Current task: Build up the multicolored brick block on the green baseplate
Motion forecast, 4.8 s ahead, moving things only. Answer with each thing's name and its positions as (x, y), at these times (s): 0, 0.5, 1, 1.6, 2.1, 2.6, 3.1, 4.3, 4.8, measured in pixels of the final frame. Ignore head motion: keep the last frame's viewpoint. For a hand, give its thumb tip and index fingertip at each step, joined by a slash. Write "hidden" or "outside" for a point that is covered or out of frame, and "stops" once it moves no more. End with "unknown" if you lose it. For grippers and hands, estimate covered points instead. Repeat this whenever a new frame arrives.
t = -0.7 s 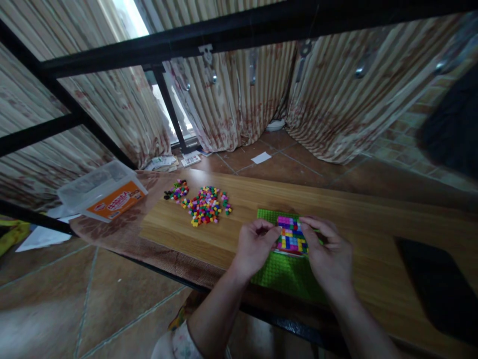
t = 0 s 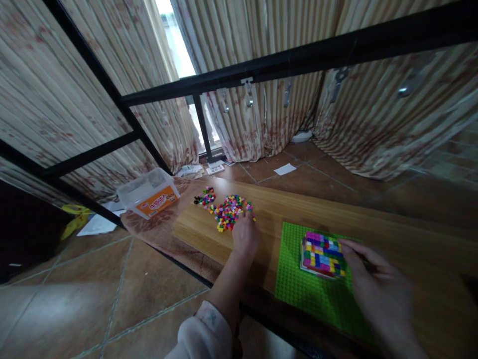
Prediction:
small green brick: hidden (262, 224) (311, 250) (313, 250) (329, 245) (315, 243) (314, 242) hidden hidden
left hand: (251, 223)/(253, 218) (274, 226)/(272, 221) (314, 252)/(312, 238) (321, 248)/(316, 241) (302, 237)/(298, 235) (312, 243)/(308, 243) (310, 242)/(308, 244) (285, 233)/(286, 236) (250, 223)/(252, 221)
right hand: (344, 247)/(339, 245) (349, 244)/(343, 241) (317, 258)/(308, 245) (317, 257)/(312, 253) (333, 251)/(327, 246) (321, 246)/(318, 241) (316, 245)/(318, 239) (332, 238)/(338, 231) (342, 241)/(343, 240)

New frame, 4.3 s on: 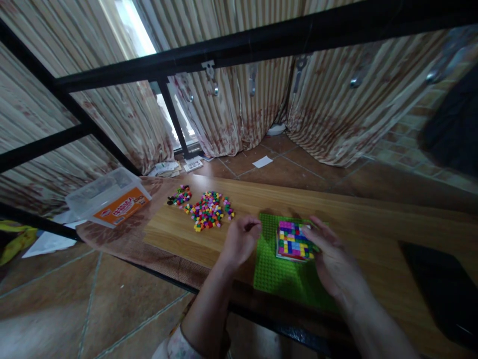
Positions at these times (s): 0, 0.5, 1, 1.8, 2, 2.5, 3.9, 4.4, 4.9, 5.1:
small light pink brick: hidden hidden (249, 219) (292, 245) (293, 244) (290, 238) hidden hidden hidden hidden
left hand: (261, 227)/(262, 229) (228, 220)/(231, 217) (252, 220)/(251, 219) (295, 246)/(290, 227) (293, 241)/(287, 227) (280, 234)/(277, 231) (243, 221)/(246, 220) (231, 218)/(233, 215) (250, 219)/(252, 219) (270, 227)/(270, 227)
right hand: (302, 227)/(307, 218) (311, 228)/(312, 227) (318, 226)/(316, 223) (295, 248)/(287, 242) (302, 243)/(295, 239) (296, 240)/(288, 238) (317, 230)/(319, 226) (318, 232)/(316, 230) (315, 234)/(311, 231) (306, 239)/(303, 234)

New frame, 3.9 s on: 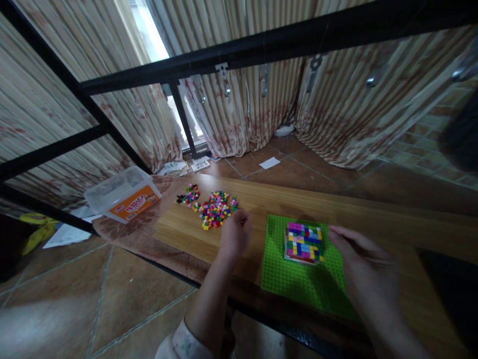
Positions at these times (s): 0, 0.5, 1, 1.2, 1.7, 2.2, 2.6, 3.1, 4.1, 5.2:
small yellow brick: hidden hidden hidden (277, 228) (297, 239) (308, 233) (300, 235) (296, 235) hidden hidden
left hand: (251, 221)/(253, 219) (238, 217)/(241, 214) (258, 219)/(260, 219) (279, 227)/(279, 227) (304, 242)/(296, 240) (284, 226)/(282, 231) (290, 232)/(289, 234) (290, 232)/(289, 235) (230, 217)/(233, 214) (249, 217)/(250, 216)
right hand: (328, 231)/(330, 228) (329, 234)/(327, 231) (326, 236)/(321, 233) (316, 240)/(314, 235) (301, 249)/(296, 242) (312, 236)/(307, 234) (306, 237)/(300, 234) (300, 234)/(303, 231) (325, 230)/(325, 229) (327, 230)/(328, 228)

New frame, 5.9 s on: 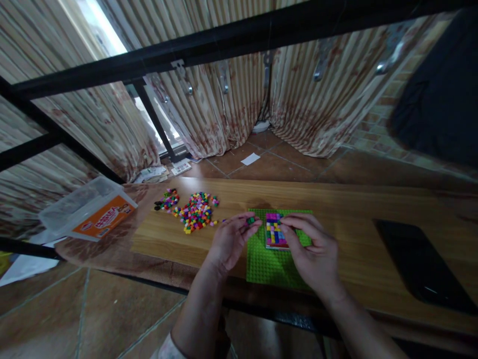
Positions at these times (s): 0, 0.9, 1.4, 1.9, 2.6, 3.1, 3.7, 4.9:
small green brick: (251, 220) (267, 229) (267, 229) (268, 229) (270, 227) (283, 224) (277, 226) hidden
left hand: (249, 221)/(255, 216) (269, 228)/(267, 234) (269, 229)/(268, 236) (270, 227)/(268, 237) (269, 226)/(269, 232) (259, 220)/(259, 224) (260, 220)/(260, 225) (259, 223)/(264, 219)
right hand: (285, 228)/(280, 224) (273, 234)/(267, 227) (274, 233)/(267, 227) (273, 233)/(267, 229) (277, 231)/(271, 227) (286, 226)/(284, 224) (277, 226)/(280, 226) (284, 226)/(280, 222)

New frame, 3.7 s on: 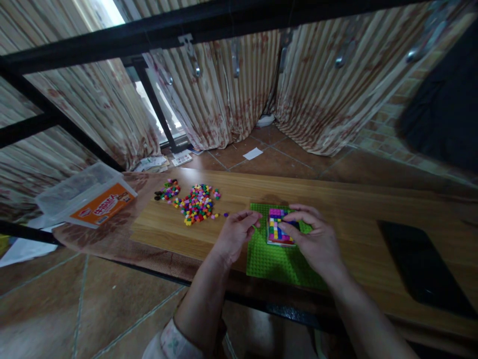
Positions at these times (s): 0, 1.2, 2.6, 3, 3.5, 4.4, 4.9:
small dark green brick: hidden (259, 217) (274, 225) (275, 225) (288, 220) (287, 218) (284, 216)
left hand: (263, 215)/(262, 220) (263, 218)/(267, 214) (280, 228)/(272, 228) (280, 230)/(272, 229) (270, 217)/(264, 223) stops
right hand: (280, 222)/(283, 222) (288, 222)/(284, 218) (276, 234)/(272, 226) (277, 235)/(273, 229) (291, 222)/(288, 221) (284, 221)/(286, 217) (284, 217)/(285, 212)

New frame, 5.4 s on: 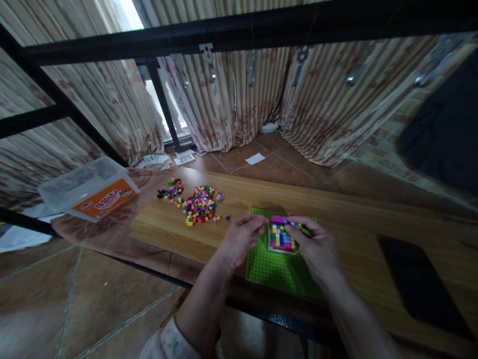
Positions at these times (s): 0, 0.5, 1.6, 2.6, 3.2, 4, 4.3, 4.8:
small magenta brick: hidden (255, 229) (300, 223) (295, 224) (289, 226) hidden hidden hidden
small purple brick: (229, 217) (229, 217) (229, 217) (229, 217) (229, 217) (249, 218) (258, 219) (282, 229)
left hand: (269, 216)/(268, 224) (242, 198)/(266, 205) (234, 215)/(235, 214) (221, 225)/(224, 220) (224, 226)/(228, 220) (227, 220)/(231, 221) (257, 223)/(259, 221) (281, 231)/(280, 227)
right hand: (284, 225)/(286, 220) (297, 226)/(294, 222) (303, 227)/(300, 225) (299, 229)/(297, 225) (291, 226)/(294, 219) (311, 218)/(312, 214) (313, 223)/(309, 220) (288, 237)/(281, 228)

